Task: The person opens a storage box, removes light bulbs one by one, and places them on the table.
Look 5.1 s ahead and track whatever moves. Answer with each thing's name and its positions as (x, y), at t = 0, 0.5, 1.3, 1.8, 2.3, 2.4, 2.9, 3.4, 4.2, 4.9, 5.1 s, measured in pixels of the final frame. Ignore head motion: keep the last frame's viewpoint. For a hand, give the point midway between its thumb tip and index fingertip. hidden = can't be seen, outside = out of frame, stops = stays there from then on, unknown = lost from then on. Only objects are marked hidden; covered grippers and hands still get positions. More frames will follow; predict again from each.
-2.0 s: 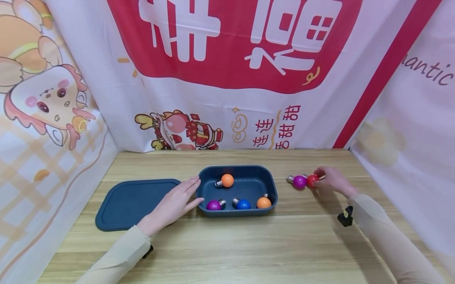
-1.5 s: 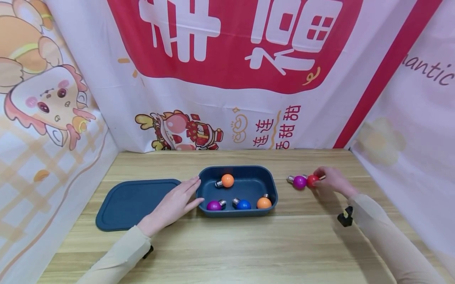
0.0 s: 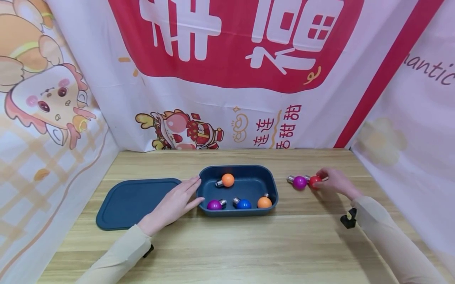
right hand: (310, 181) (309, 182) (309, 182) (309, 182) (309, 181) (309, 181) (310, 180) (314, 173) (295, 171) (274, 177) (267, 180)

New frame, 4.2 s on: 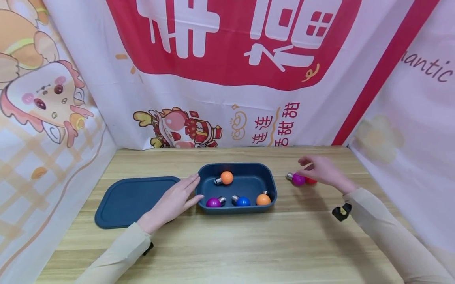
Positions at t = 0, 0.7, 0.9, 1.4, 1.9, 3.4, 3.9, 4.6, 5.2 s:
blue light bulb: (242, 201) (242, 201) (242, 201) (242, 201) (242, 201) (245, 194) (257, 185) (281, 170) (304, 167)
right hand: (294, 168) (273, 175) (266, 177) (253, 188) (241, 195) (240, 195) (252, 182) (276, 170) (299, 165)

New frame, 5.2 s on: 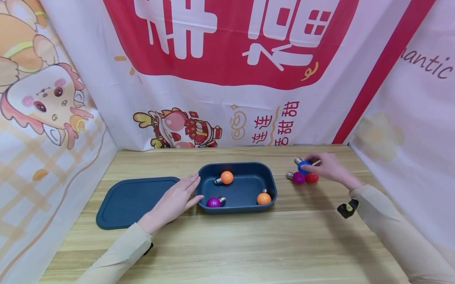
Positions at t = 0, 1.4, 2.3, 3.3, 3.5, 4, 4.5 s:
blue light bulb: (304, 166) (325, 173) (326, 179) stops
right hand: (298, 165) (321, 171) (321, 177) (322, 177) (323, 177) (325, 175) (326, 175)

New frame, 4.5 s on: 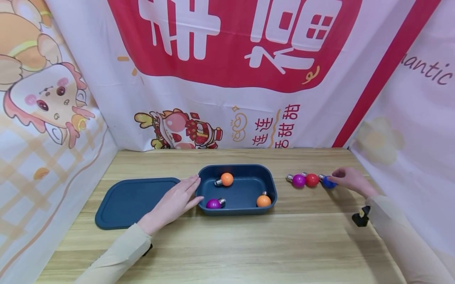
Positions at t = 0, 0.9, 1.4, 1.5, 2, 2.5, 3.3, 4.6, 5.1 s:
right hand: (326, 178) (324, 179) (324, 179) (324, 179) (326, 177) (323, 171) (302, 167) (247, 172) (236, 173)

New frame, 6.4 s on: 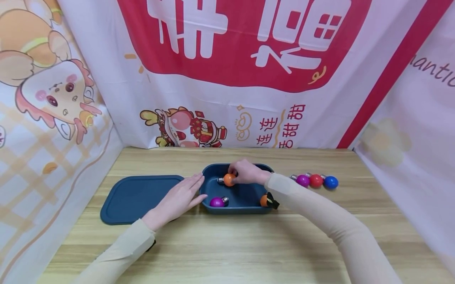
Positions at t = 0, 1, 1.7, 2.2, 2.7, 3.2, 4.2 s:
orange light bulb: (228, 180) (229, 187) (237, 186) (248, 180) (265, 175) (283, 176) (303, 189)
right hand: (227, 177) (224, 185) (233, 185) (245, 180) (261, 175) (278, 177) (298, 188)

